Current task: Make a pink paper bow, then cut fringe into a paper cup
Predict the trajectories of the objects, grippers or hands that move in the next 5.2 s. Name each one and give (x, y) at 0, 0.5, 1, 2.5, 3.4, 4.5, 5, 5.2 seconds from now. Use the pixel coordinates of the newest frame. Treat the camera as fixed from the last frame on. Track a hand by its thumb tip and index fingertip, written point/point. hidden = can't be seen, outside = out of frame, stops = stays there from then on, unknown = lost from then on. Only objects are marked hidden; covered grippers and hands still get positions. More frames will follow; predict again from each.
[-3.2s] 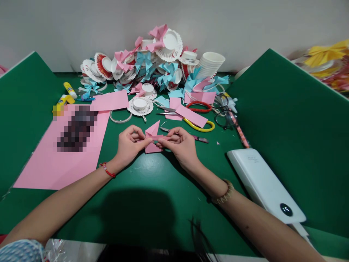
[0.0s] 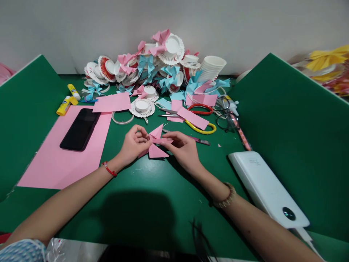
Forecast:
pink folded paper bow: (156, 142) (158, 129) hidden (162, 141) (164, 142) stops
left hand: (154, 143)/(144, 135) (156, 141)/(152, 130) unknown
right hand: (161, 141)/(163, 137) (165, 136)/(167, 131) (166, 139)/(175, 138) (159, 145)/(158, 144) (159, 145)/(159, 145) (162, 143)/(162, 145) stops

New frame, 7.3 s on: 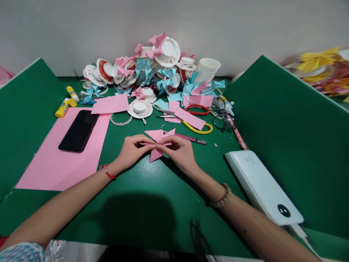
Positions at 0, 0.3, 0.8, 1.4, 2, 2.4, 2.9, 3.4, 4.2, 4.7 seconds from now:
left hand: (157, 146)/(156, 147) (156, 146)/(155, 146) (155, 146)/(156, 147) (156, 147)/(155, 148) (155, 146)/(154, 146) (154, 145)/(154, 145) (154, 145)/(154, 145) (157, 148)/(155, 146) (152, 150)/(151, 153) (143, 143)/(142, 145)
right hand: (156, 146)/(158, 146) (156, 148)/(158, 147) (156, 148)/(157, 149) (156, 146)/(164, 144) (157, 147)/(167, 138) (156, 145)/(167, 136) (158, 146)/(168, 137) (158, 147)/(163, 136) (157, 150)/(161, 137) (160, 145)/(166, 136)

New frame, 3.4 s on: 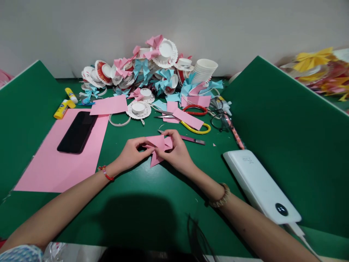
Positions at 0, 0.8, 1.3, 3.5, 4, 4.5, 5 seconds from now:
pink folded paper bow: (158, 147) (157, 148) (159, 147) (158, 145) (156, 146) (157, 142) (161, 133)
left hand: (155, 149)/(154, 147) (151, 151)/(150, 154) (141, 143)/(141, 146) unknown
right hand: (157, 147)/(162, 136) (155, 150)/(159, 138) (159, 146)/(165, 136) (155, 145)/(159, 133) (155, 145)/(159, 133) (158, 139)/(161, 146) (161, 137)/(163, 139)

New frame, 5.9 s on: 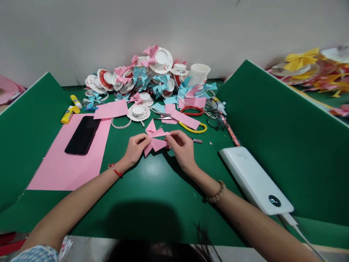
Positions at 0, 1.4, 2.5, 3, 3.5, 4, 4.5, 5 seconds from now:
pink folded paper bow: (155, 138) (155, 139) (162, 151) (156, 143) (159, 138) (161, 139) (163, 142) (163, 142)
left hand: (153, 139)/(147, 146) (151, 141)/(145, 146) (158, 151)/(160, 152) (155, 140)/(148, 130) (159, 147)/(158, 138) (157, 144)/(157, 144) (155, 139)/(153, 141) (157, 141)/(154, 142)
right hand: (164, 136)/(166, 138) (162, 140)/(165, 142) (158, 144)/(162, 132) (160, 142)/(164, 140) (160, 142)/(160, 140) (159, 143)/(159, 143) (160, 142)/(161, 143) (160, 142)/(162, 144)

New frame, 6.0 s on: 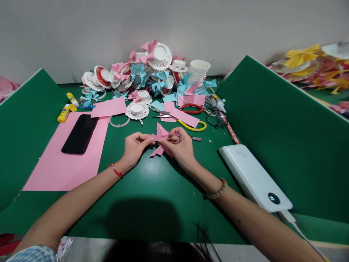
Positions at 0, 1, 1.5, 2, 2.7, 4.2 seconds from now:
pink folded paper bow: (162, 140) (162, 140) (159, 146) (157, 143) (158, 141) (166, 132)
left hand: (155, 138)/(148, 141) (157, 142)/(150, 144) (154, 148)/(145, 139) (152, 147)/(143, 137) (155, 143)/(155, 142) (149, 136)/(151, 134)
right hand: (156, 139)/(171, 137) (158, 141)/(172, 136) (155, 149)/(161, 135) (157, 145)/(165, 133) (157, 142)/(169, 133) (166, 133)/(177, 126)

